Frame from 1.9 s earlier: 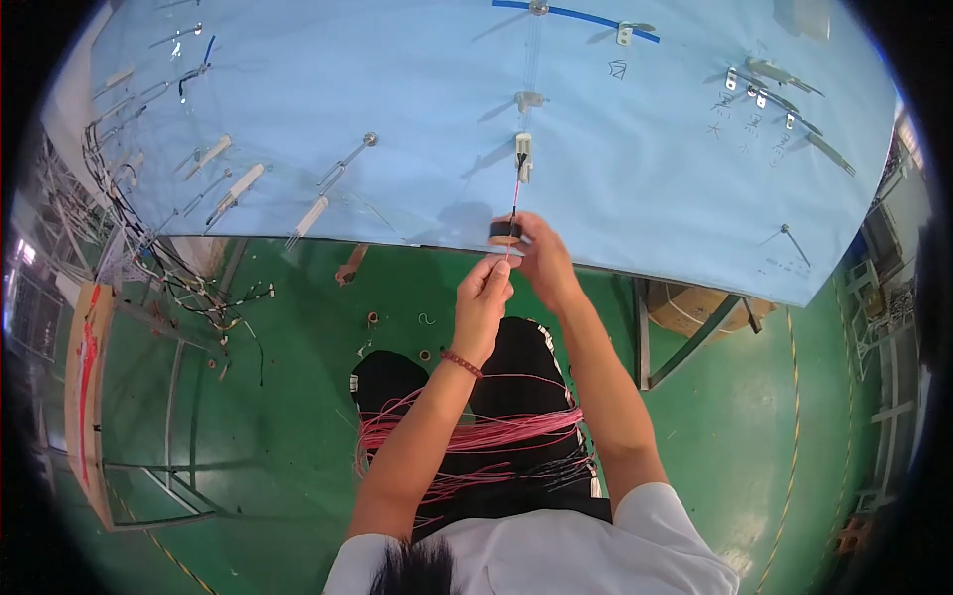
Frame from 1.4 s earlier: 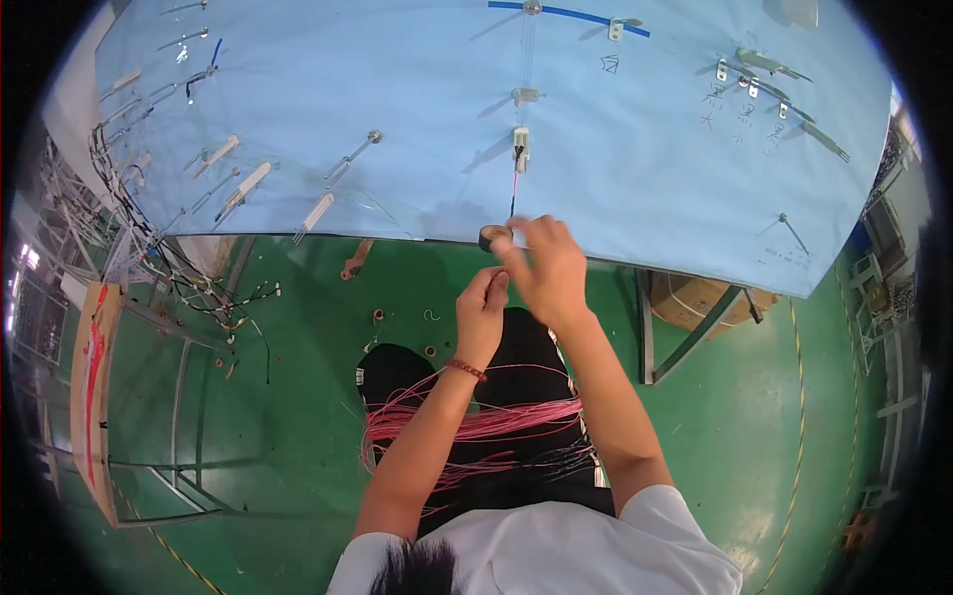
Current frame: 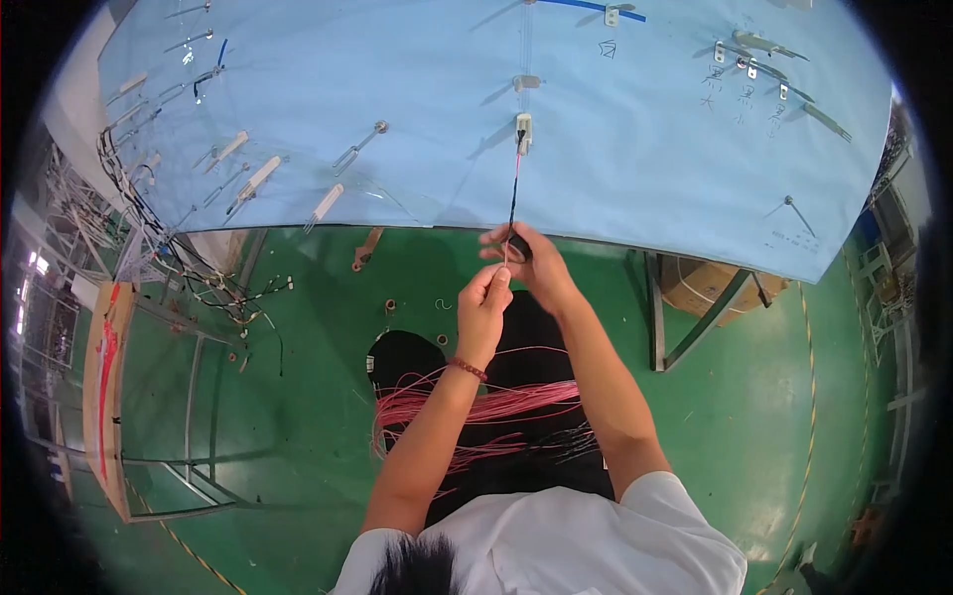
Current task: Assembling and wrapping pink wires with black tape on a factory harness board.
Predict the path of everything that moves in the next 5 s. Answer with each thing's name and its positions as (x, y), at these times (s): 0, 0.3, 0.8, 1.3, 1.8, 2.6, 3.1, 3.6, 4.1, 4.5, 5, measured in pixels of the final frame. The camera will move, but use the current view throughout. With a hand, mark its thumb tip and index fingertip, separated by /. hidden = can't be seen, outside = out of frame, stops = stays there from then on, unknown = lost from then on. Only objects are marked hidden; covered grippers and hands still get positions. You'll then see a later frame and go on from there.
black tape roll: (518, 248) (517, 242) (520, 252) (501, 284) (460, 269) hidden hidden (473, 299) (493, 328) (472, 313) (464, 323)
pink wire pair with black tape wrap: (506, 260) (501, 266) (503, 273) (494, 287) (459, 282) (497, 276) (478, 272) (482, 299) (486, 327) (490, 301) (469, 277)
left hand: (505, 271)/(518, 273) (497, 280)/(510, 283) (501, 289)/(509, 288) (489, 303)/(490, 300) (461, 297)/(468, 290) (503, 294)/(506, 289) (465, 303)/(468, 291) (486, 327)/(494, 320) (482, 343)/(483, 337) (482, 339)/(490, 332) (461, 340)/(456, 332)
right hand: (523, 220)/(498, 234) (526, 242)/(510, 244) (532, 235)/(530, 226) (504, 285)/(500, 282) (474, 247)/(456, 254) (513, 274)/(499, 270) (483, 293)/(482, 293) (498, 296)/(485, 290) (492, 342)/(497, 335) (497, 296)/(478, 297) (454, 349)/(460, 341)

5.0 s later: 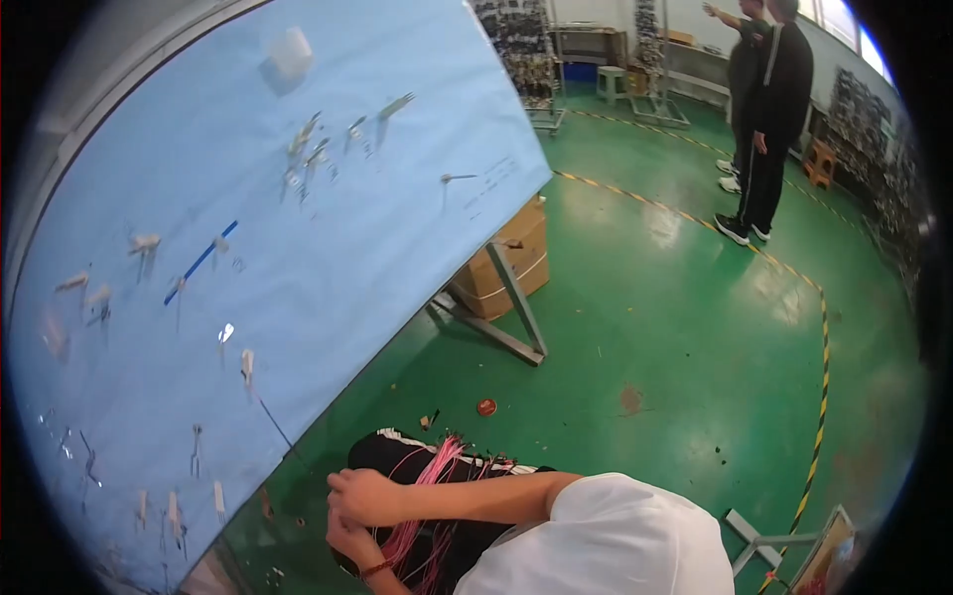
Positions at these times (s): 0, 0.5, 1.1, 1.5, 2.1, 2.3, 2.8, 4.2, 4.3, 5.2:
black tape roll: (336, 494) (343, 503) hidden hidden hidden (358, 508) (358, 528) (375, 515) hidden hidden
pink wire pair with black tape wrap: (308, 469) (307, 470) (301, 463) (304, 470) (327, 473) (335, 474) (343, 495) (340, 490) (336, 486) (292, 499)
left hand: (344, 504)/(343, 503) (339, 508)/(342, 499) (350, 521)/(346, 513) (340, 521)/(345, 511) (360, 531)/(357, 516) (361, 520)/(369, 512) (381, 529)/(380, 523) (370, 531)/(370, 528) (370, 531)/(370, 529) (309, 564)/(314, 557)
right hand: (344, 513)/(344, 506) (325, 480)/(326, 498) (315, 499)/(315, 481) (335, 499)/(336, 508) (332, 498)/(328, 481) (358, 495)/(352, 502) (366, 535)/(364, 525) (368, 519)/(374, 516) (367, 524)/(372, 519) (250, 353)/(253, 345)

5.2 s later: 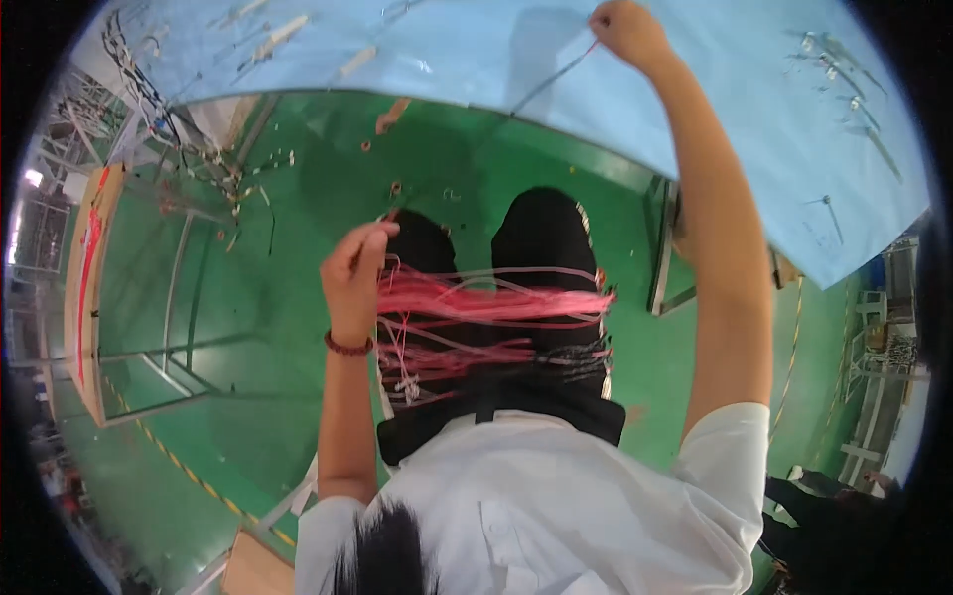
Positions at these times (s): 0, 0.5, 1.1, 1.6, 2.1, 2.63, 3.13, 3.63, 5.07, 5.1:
pink wire pair with black tape wrap: (451, 159) (523, 289) hidden hidden hidden hidden hidden hidden hidden hidden
pink wire pair with black ends: hidden hidden hidden hidden (624, 288) (590, 290) (587, 295) (536, 300) (591, 245) (589, 241)
left hand: (378, 235)/(389, 232) (300, 300)/(310, 293) (463, 347)/(462, 337) (592, 300)/(584, 294) (623, 283)/(625, 275) (613, 284)/(603, 278) (593, 310)/(594, 293) (543, 328)/(533, 290) (633, 195)/(636, 210) (632, 191)/(634, 207)
right hand: (593, 24)/(600, 23) (784, 270)/(776, 259) (626, 275)/(622, 268) (595, 284)/(586, 279) (649, 265)/(640, 253) (608, 284)/(602, 275) (598, 294)/(592, 285) (606, 292)/(602, 282) (652, 193)/(645, 171) (649, 188)/(641, 166)

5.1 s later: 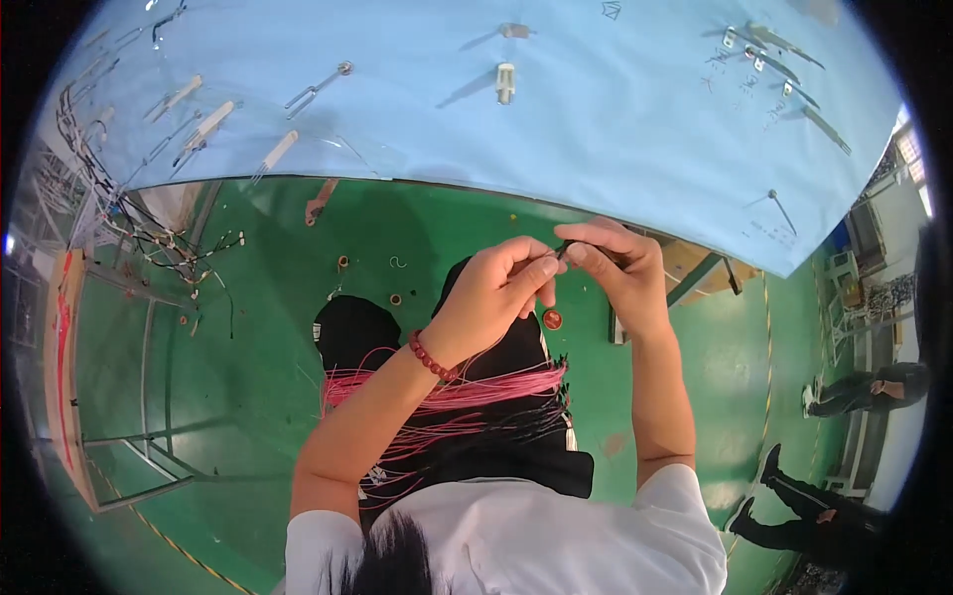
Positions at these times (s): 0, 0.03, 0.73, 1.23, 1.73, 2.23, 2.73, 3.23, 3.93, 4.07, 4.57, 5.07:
black tape roll: hidden hidden hidden hidden hidden (560, 123) (531, 154) (492, 138) (507, 153) (505, 150) (484, 157) (507, 165)
pink wire pair with black ends: (515, 321) (512, 318) (438, 287) (473, 195) (489, 150) (503, 128) (496, 130) (493, 147) (492, 144) (494, 145) (491, 162) (494, 164)
left hand: (553, 262)/(560, 274) (551, 258)/(557, 271) (506, 172)/(523, 197) (505, 112)/(521, 120) (503, 109)/(504, 119) (505, 114)/(517, 125) (499, 129)/(501, 118) (486, 153)/(482, 134) (489, 156)/(492, 146) (488, 157)/(494, 151) (482, 174)/(497, 182) (488, 177)/(488, 178)
right hand: (572, 255)/(563, 233) (569, 251)/(558, 229) (538, 172)/(524, 162) (517, 92)/(513, 90) (509, 87)/(506, 86) (558, 91)/(546, 94) (526, 131)/(519, 142) (502, 151)/(503, 123) (511, 160)/(513, 141) (510, 158)/(511, 146) (506, 149)/(491, 145) (496, 173)/(506, 169)

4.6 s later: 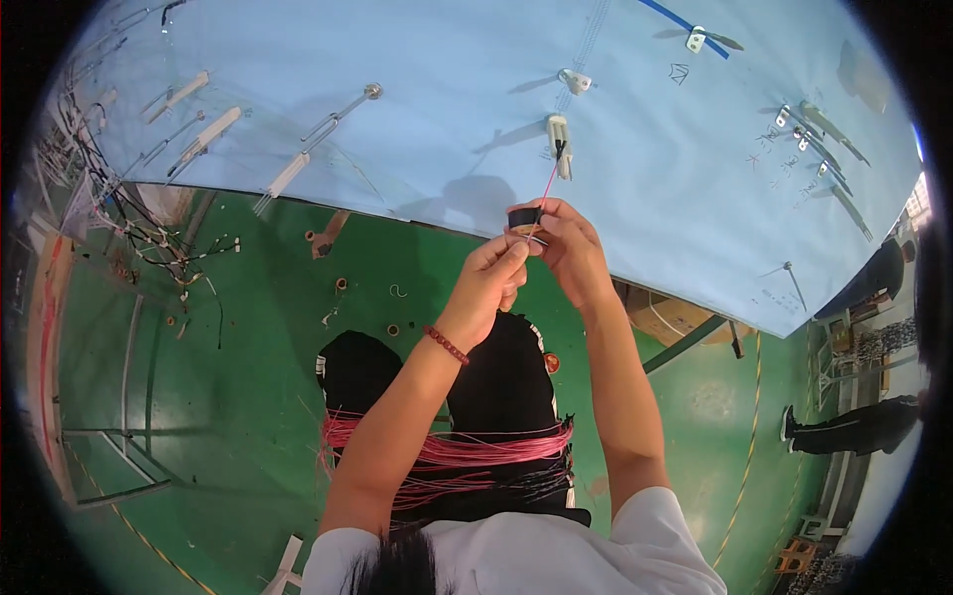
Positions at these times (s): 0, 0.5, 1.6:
black tape roll: (524, 222) (551, 239) (504, 247)
pink wire pair with black ends: (532, 229) (535, 233) (514, 266)
left hand: (523, 244)/(536, 254) (525, 244)/(524, 243) (504, 291)/(511, 288)
right hand: (550, 217)/(532, 208) (539, 247)/(548, 242) (515, 270)/(519, 254)

